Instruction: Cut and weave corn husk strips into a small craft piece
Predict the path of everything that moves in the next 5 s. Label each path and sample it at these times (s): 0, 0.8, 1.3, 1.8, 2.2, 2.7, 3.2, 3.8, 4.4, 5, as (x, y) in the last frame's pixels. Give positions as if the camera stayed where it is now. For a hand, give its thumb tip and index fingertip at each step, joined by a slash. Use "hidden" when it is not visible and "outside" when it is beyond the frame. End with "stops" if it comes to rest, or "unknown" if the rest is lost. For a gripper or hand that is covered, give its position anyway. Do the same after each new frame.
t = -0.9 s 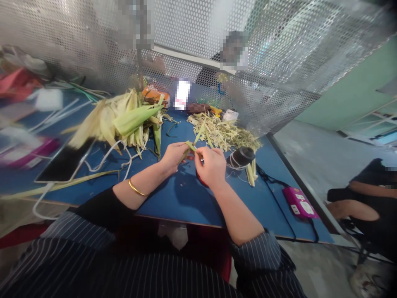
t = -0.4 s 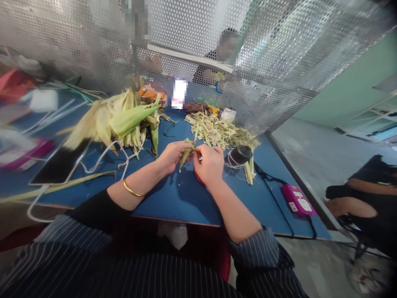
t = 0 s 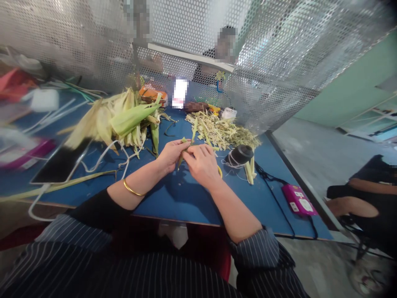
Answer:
small woven corn husk strip piece: (189, 146) (194, 145) (187, 143) (194, 146) (197, 148) (192, 143) (194, 143) (195, 146) (195, 148) (195, 150)
left hand: (191, 143)/(193, 142) (198, 148)/(200, 147) (188, 141)/(187, 139) (197, 151)/(197, 149) (203, 156)/(201, 155) (194, 146)/(193, 145) (194, 147)/(190, 143) (193, 150)/(190, 147) (196, 152)/(192, 147) (198, 155)/(195, 151)
right hand: (188, 157)/(183, 154) (202, 149)/(201, 152) (193, 151)/(193, 148) (202, 148)/(197, 147) (203, 147)/(201, 152) (198, 149)/(196, 151) (202, 144)/(201, 144) (200, 147)/(199, 151) (199, 149)/(198, 152) (199, 151)/(199, 153)

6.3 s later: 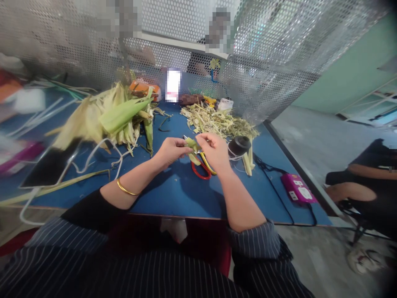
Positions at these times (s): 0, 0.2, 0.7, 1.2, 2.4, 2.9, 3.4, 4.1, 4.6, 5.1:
small woven corn husk strip piece: (192, 147) (195, 159) (201, 160) (199, 162) (181, 132) (184, 134) (182, 135) (183, 138) stops
left hand: (194, 151)/(192, 153) (195, 159)/(197, 159) (198, 166)/(199, 168) (202, 168)/(196, 173) (186, 135)/(186, 136) (190, 138)/(189, 140) (186, 134)/(183, 133) (186, 137)/(185, 134) (192, 139)/(184, 148) (189, 137)/(185, 142)
right hand: (198, 139)/(196, 140) (193, 147)/(193, 150) (202, 136)/(202, 141) (199, 139)/(199, 143) (204, 135)/(203, 139) (185, 147)/(186, 154) (180, 155)/(185, 162) (197, 137)/(198, 134) (190, 144)/(191, 152) (199, 134)/(193, 143)

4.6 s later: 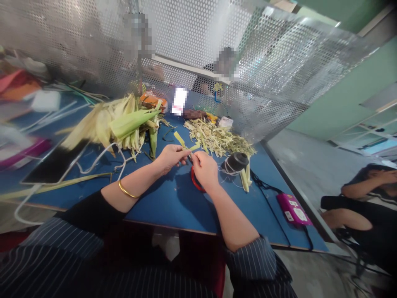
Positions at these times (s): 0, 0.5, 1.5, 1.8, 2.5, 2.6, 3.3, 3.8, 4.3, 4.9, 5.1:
small woven corn husk strip piece: (187, 151) (188, 148) (196, 161) (194, 164) (198, 164) (198, 164) (193, 159) (197, 160) (192, 154) (190, 154) (188, 147)
left hand: (195, 151)/(187, 158) (192, 148)/(188, 153) (197, 165)/(187, 169) (200, 169)/(195, 173) (201, 162)/(191, 171) (200, 160)/(190, 170) (197, 152)/(197, 162) (198, 159)/(196, 166) (194, 156)/(189, 160) (192, 155)/(186, 157) (189, 145)/(192, 147)
right hand: (193, 155)/(193, 163) (202, 146)/(195, 155) (199, 151)/(201, 148) (193, 157)/(193, 160) (197, 152)/(197, 156) (197, 153)/(197, 156) (209, 144)/(206, 150) (203, 147)/(201, 155) (192, 158)/(198, 167) (195, 157)/(199, 166) (202, 150)/(201, 150)

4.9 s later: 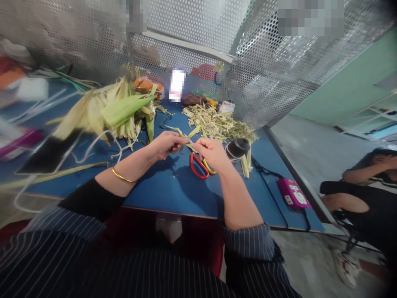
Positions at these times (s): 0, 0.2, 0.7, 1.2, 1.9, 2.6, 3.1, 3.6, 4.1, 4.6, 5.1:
small woven corn husk strip piece: (187, 141) (186, 133) (190, 134) (186, 135) (191, 139) (197, 146) (195, 150) (196, 156) (193, 149) (193, 145) (197, 148)
left hand: (190, 141)/(184, 144) (187, 131)/(190, 133) (192, 137)/(195, 134) (189, 137)/(192, 136) (191, 142)/(195, 141) (199, 148)/(190, 154) (196, 146)/(190, 156) (199, 154)/(187, 159) (198, 144)/(193, 157) (193, 143)/(189, 149) (197, 148)/(190, 153)
right hand: (192, 144)/(198, 153) (200, 136)/(200, 136) (184, 145)/(182, 151) (183, 149)/(184, 156) (204, 133)/(204, 137) (200, 137)/(200, 142) (209, 130)/(208, 133) (196, 142)/(199, 143) (204, 132)/(202, 136) (201, 135)/(202, 138) (202, 131)/(198, 142)

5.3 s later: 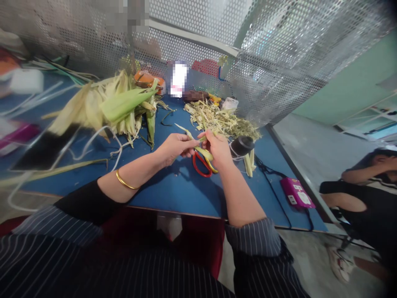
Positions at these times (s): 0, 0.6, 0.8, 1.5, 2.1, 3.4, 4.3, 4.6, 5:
small woven corn husk strip piece: (198, 144) (193, 132) (191, 131) (186, 131) (191, 136) (186, 130) (198, 149) stops
left hand: (200, 141)/(195, 147) (192, 133)/(192, 126) (193, 132)/(191, 126) (188, 132)/(189, 128) (194, 134)/(190, 142) (188, 126)/(189, 131) (203, 150)/(197, 156) (202, 152)/(194, 158) (205, 154)/(196, 160)
right hand: (209, 126)/(201, 137) (187, 141)/(189, 152) (186, 142)/(187, 154) (193, 136)/(193, 149) (200, 136)/(196, 137) (206, 135)/(206, 141) (199, 138)/(201, 139) (204, 136)/(205, 138) (203, 135)/(203, 139)

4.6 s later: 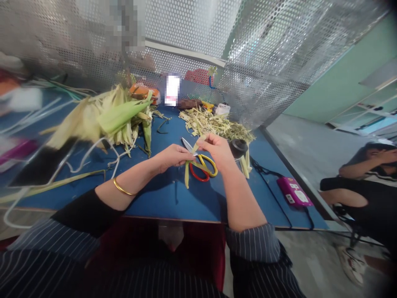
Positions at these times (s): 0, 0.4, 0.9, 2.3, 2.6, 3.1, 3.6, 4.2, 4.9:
small woven corn husk strip piece: (192, 155) (193, 155) (189, 157) (185, 141) (185, 140) (182, 140) (180, 138) (189, 142) (181, 137)
left hand: (198, 158)/(190, 164) (200, 159)/(192, 165) (193, 149)/(188, 161) (187, 140)/(190, 139) (189, 140)/(191, 143) (188, 140)/(187, 137) (188, 140)/(187, 137) (195, 147)/(195, 144) (185, 138)/(185, 138)
right hand: (198, 142)/(200, 143) (197, 141)/(198, 145) (196, 143)/(194, 146) (191, 146)/(189, 150) (191, 145)/(189, 149) (188, 148)/(184, 147) (185, 150)/(179, 150) (196, 142)/(195, 145) (193, 144)/(187, 140)

